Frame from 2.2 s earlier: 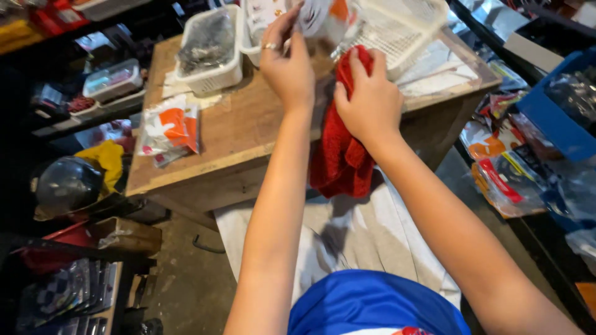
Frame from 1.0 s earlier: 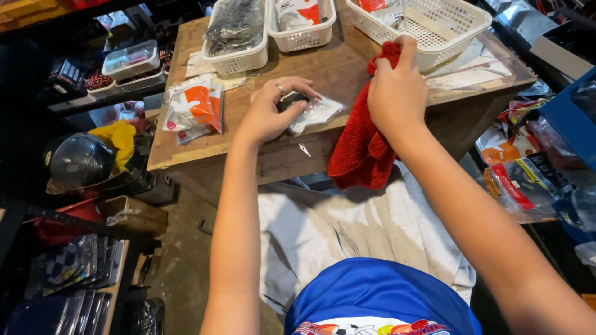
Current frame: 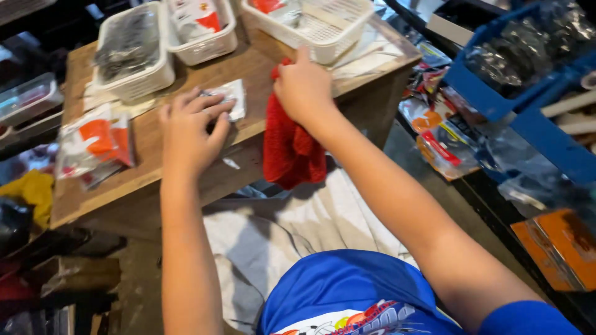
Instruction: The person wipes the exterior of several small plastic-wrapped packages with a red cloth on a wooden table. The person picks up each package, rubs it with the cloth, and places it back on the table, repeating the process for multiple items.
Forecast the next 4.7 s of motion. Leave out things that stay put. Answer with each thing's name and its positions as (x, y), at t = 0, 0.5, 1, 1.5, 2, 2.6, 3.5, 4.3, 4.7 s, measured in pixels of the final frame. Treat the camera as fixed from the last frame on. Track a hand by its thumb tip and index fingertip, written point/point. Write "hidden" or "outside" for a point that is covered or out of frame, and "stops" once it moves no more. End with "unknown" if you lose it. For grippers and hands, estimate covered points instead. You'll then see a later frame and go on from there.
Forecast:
red cloth: (291, 138) (290, 138) (284, 134) (289, 150) (285, 154) (300, 126) (302, 132) (311, 125) (318, 128)
small white and orange plastic packet: (222, 100) (243, 85) (236, 91) (241, 92) (235, 88) (233, 95) (238, 89) (230, 85) (245, 89)
left hand: (228, 118)/(232, 106) (255, 104)/(261, 92) (239, 104)/(231, 74) (238, 103)/(222, 77) (235, 104)/(229, 76) (236, 101)/(227, 73) (237, 104)/(229, 75) (237, 99)/(219, 70) (234, 104)/(220, 75)
right hand: (281, 79)/(289, 76) (279, 80)/(284, 76) (257, 61)/(251, 50) (257, 106)/(265, 97) (265, 105)/(263, 95) (230, 108)/(245, 81) (240, 100)/(250, 76) (244, 95)/(239, 75) (256, 138)/(252, 102)

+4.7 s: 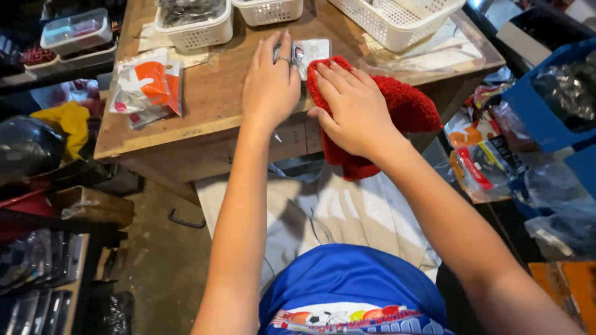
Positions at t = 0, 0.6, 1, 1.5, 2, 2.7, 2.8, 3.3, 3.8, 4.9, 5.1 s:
red cloth: (377, 112) (374, 116) (370, 108) (369, 110) (372, 112) (374, 103) (373, 103) (362, 116) (370, 105) (367, 134) (365, 125)
small white and orange plastic packet: (307, 56) (300, 53) (294, 65) (296, 65) (286, 58) (300, 69) (301, 70) (316, 77) (304, 85) (300, 69) (298, 67)
left hand: (293, 69)/(286, 35) (292, 72)/(291, 34) (296, 71)/(294, 45) (298, 74)/(294, 43) (277, 59)/(255, 25) (296, 76)/(296, 39) (296, 72)/(291, 37) (290, 67)/(285, 50) (287, 66)/(279, 51) (276, 35)/(266, 18) (317, 75)/(303, 40)
right hand: (311, 108)/(315, 70) (329, 82)/(322, 66) (315, 49)/(315, 37) (308, 64)/(317, 45) (327, 90)/(322, 70) (309, 74)/(331, 35) (311, 79)/(333, 41) (343, 36)/(340, 27) (312, 83)/(311, 54) (354, 83)/(346, 67) (371, 54)/(362, 48)

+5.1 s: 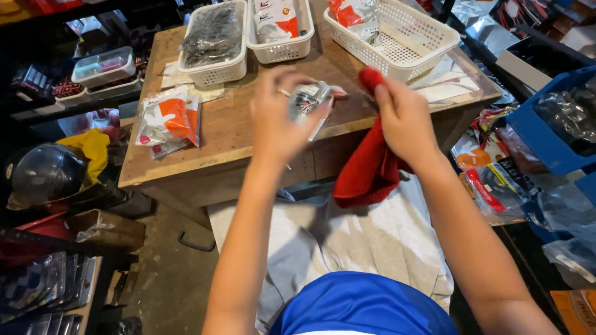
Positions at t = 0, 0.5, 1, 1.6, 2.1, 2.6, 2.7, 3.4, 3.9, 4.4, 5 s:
red cloth: (372, 156) (374, 154) (370, 148) (359, 153) (348, 160) (371, 147) (376, 143) (364, 149) (351, 150) (357, 145) (349, 160)
small white and orange plastic packet: (309, 104) (302, 103) (293, 100) (290, 106) (303, 100) (307, 107) (305, 108) (303, 104) (301, 103) (298, 98) (297, 97)
left hand: (327, 112)/(314, 83) (293, 125)/(292, 104) (290, 118)/(285, 118) (275, 109)/(259, 90) (279, 112)/(276, 100) (285, 116)/(294, 80) (295, 117)/(299, 92) (296, 119)/(299, 94) (294, 118)/(296, 94) stops
right hand: (376, 93)/(368, 88) (353, 82)/(348, 80) (315, 116)/(310, 90) (312, 97)/(301, 82) (324, 146)/(302, 135) (335, 94)/(329, 80) (321, 109)/(320, 88) (320, 102)/(330, 80) (328, 76)/(323, 82) (295, 112)/(324, 76) (288, 111)/(326, 74)

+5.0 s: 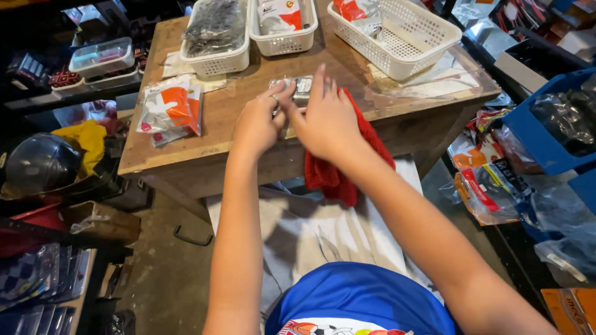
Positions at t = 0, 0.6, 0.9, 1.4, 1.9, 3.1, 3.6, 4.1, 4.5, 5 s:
red cloth: (345, 154) (341, 162) (328, 157) (335, 151) (345, 153) (334, 152) (344, 149) (345, 148) (360, 123) (356, 131)
left hand: (288, 111)/(293, 85) (283, 116)/(290, 87) (289, 111)/(291, 90) (286, 112)/(289, 90) (290, 111)/(292, 89) (284, 113)/(289, 94) (289, 114)/(292, 91) (288, 110)/(289, 88) (276, 87)/(269, 77) (299, 110)/(304, 82)
right hand: (285, 103)/(324, 67) (285, 105)/(321, 71) (293, 91)/(325, 62) (293, 85)/(328, 53) (308, 139)/(317, 94) (286, 98)/(317, 58) (292, 120)/(319, 78) (315, 140)/(317, 99) (385, 55)/(391, 28) (303, 102)/(314, 69)

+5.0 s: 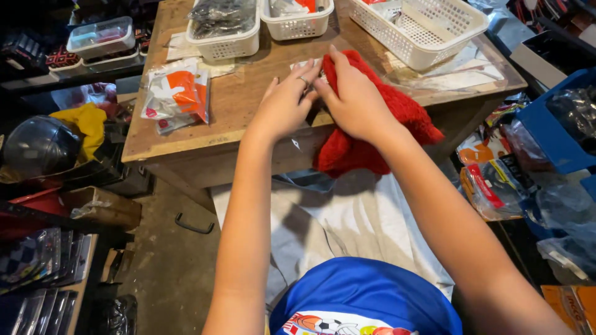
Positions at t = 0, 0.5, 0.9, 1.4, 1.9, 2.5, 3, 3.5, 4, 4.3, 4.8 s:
red cloth: (374, 119) (361, 130) (372, 130) (367, 132) (370, 129) (364, 127) (364, 139) (361, 122) (365, 122) (377, 128) (373, 124)
small white and orange plastic packet: (307, 74) (308, 73) (321, 82) (318, 75) (322, 84) (289, 76) (313, 102) (304, 104) (305, 102) (303, 101) (296, 104)
left hand: (313, 95)/(319, 65) (315, 98)/(322, 70) (319, 98)/(320, 67) (320, 93)/(322, 66) (336, 135)/(339, 80) (250, 55)/(267, 70) (316, 85)/(298, 70) (304, 79)/(297, 75) (304, 80)/(292, 65) (297, 79)/(272, 53) (299, 79)/(267, 50)
right hand: (320, 87)/(332, 50) (314, 71)/(333, 41) (320, 122)/(345, 66) (332, 69)/(360, 33) (344, 89)/(349, 80) (387, 60)/(373, 77) (341, 66)/(338, 59) (316, 97)/(319, 67) (322, 91)/(320, 74) (349, 132)/(338, 104) (307, 78)/(311, 59)

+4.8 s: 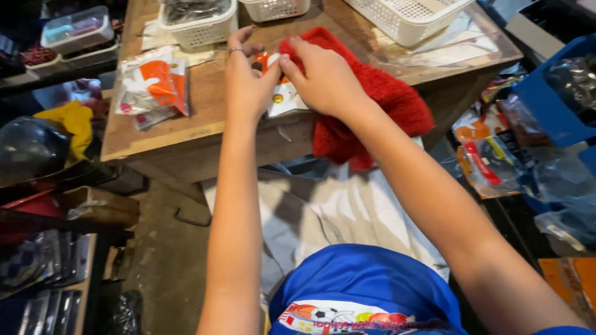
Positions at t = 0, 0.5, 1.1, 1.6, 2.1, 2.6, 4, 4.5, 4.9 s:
red cloth: (363, 104) (354, 102) (360, 113) (361, 113) (382, 103) (379, 102) (356, 106) (362, 107) (356, 104)
small white and orange plastic packet: (283, 87) (291, 82) (295, 84) (293, 90) (291, 71) (293, 96) (302, 85) (336, 86) (322, 72)
left hand: (285, 61)/(248, 30) (285, 60)/(252, 30) (287, 65)/(257, 32) (290, 73)/(272, 37) (341, 114)/(311, 68) (297, 126)/(294, 84) (312, 115)/(306, 65) (308, 113)/(338, 70) (319, 83)/(310, 51)
right hand: (290, 58)/(294, 38) (308, 84)/(321, 74) (335, 42)/(333, 33) (329, 89)/(320, 82) (318, 39)/(314, 34) (320, 76)/(313, 70) (322, 45)/(320, 45) (361, 16)/(354, 17) (368, 11)/(358, 16)

